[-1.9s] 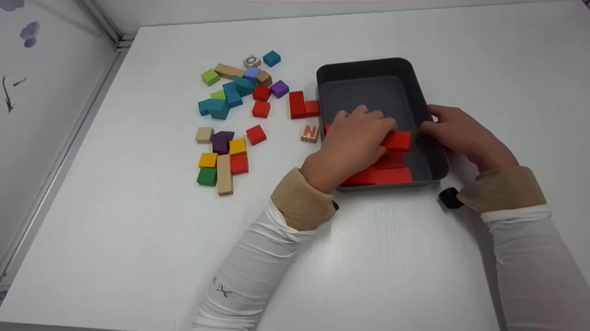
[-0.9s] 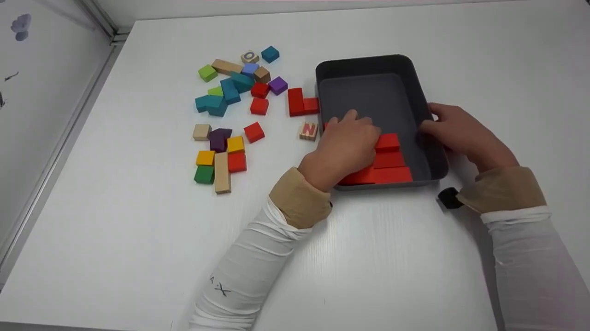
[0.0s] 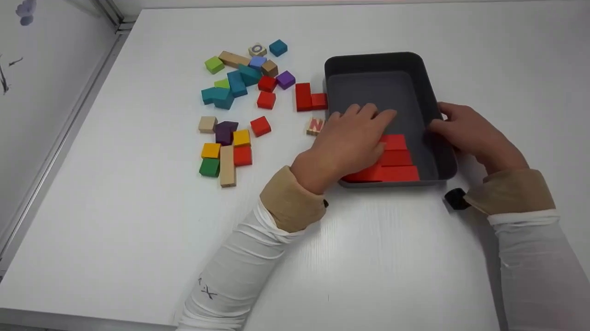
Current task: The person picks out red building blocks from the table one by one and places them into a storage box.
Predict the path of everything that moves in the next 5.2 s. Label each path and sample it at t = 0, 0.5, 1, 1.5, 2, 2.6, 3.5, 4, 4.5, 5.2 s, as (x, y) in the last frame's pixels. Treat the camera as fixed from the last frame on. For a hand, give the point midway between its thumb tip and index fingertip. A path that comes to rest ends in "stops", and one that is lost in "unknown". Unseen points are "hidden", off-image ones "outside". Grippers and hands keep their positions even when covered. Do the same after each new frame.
long red block: (303, 97) (303, 97) (303, 97) (299, 95) (291, 96) (288, 107) (304, 100) (373, 108) (401, 109) (389, 125)
left hand: (391, 134) (344, 106) (317, 104) (320, 116) (306, 122) (289, 120) (305, 109) (371, 112) (397, 114) (383, 130)

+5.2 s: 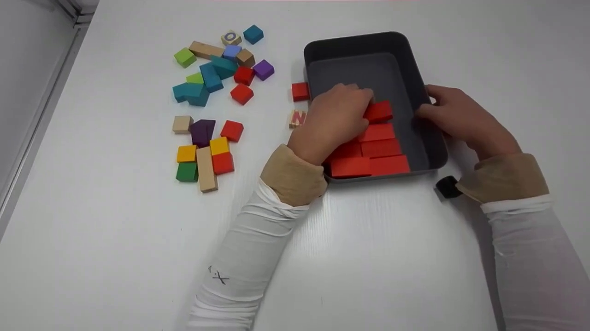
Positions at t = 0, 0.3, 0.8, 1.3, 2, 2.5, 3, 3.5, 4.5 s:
red cube: (232, 131) (232, 131) (232, 131) (232, 131) (232, 131) (232, 131) (232, 131) (233, 132) (251, 98)
left hand: (370, 118) (369, 121) (368, 121) (371, 114) (289, 103) (248, 125) (248, 130) (246, 135) (264, 99)

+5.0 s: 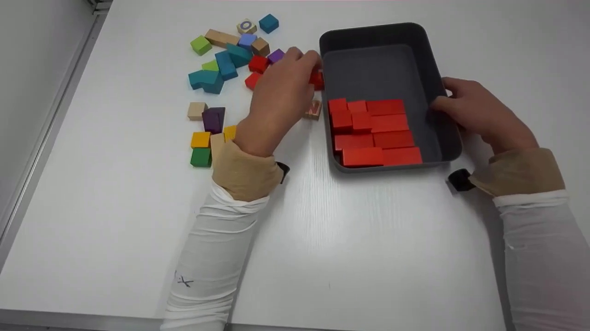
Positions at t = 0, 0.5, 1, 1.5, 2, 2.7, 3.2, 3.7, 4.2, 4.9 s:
red cube: (313, 75) (341, 80) (340, 86) (340, 92) (341, 95) stops
left hand: (321, 81) (348, 85) (348, 86) (345, 92) (342, 100) (342, 97) (320, 74) (284, 70) (279, 87) (272, 100)

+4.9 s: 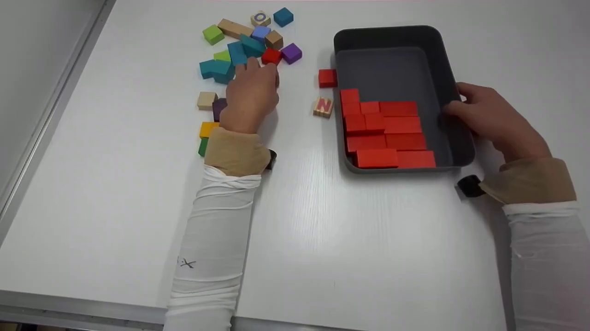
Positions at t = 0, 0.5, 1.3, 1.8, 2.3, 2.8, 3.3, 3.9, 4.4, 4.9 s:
red cube: hidden (280, 77) (327, 71) (357, 81) (367, 89) (370, 90) (371, 95) (372, 97) (370, 95) (368, 94)
left hand: (283, 95) (290, 84) (333, 78) (362, 87) (371, 93) (373, 93) (375, 100) (375, 106) (370, 96) (347, 66)

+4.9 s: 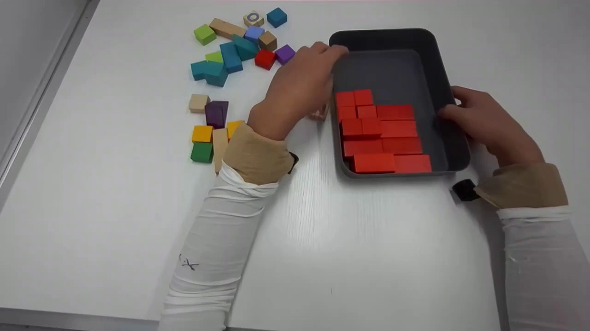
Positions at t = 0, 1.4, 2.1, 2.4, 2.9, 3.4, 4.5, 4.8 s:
red cube: (265, 59) (265, 59) (264, 58) (275, 59) (295, 59) (317, 60) (384, 94) (382, 97)
left hand: (342, 69) (288, 74) (286, 78) (287, 79) (286, 80) (327, 62) (386, 98) (383, 99)

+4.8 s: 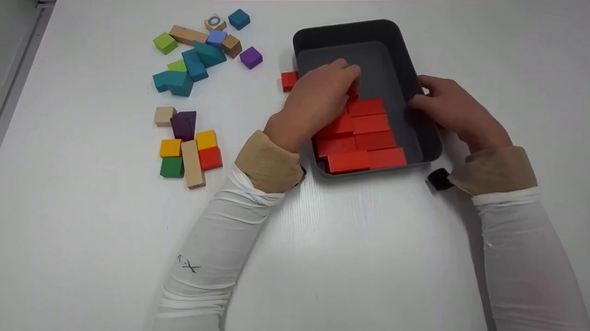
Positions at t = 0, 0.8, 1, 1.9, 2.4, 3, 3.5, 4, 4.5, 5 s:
red cube: (289, 81) (289, 81) (289, 81) (289, 81) (289, 81) (289, 81) (292, 84) (285, 87) (288, 68) (332, 67)
left hand: (353, 95) (356, 95) (355, 97) (349, 94) (317, 64) (298, 68) (300, 86) (290, 87) (294, 69) (336, 67)

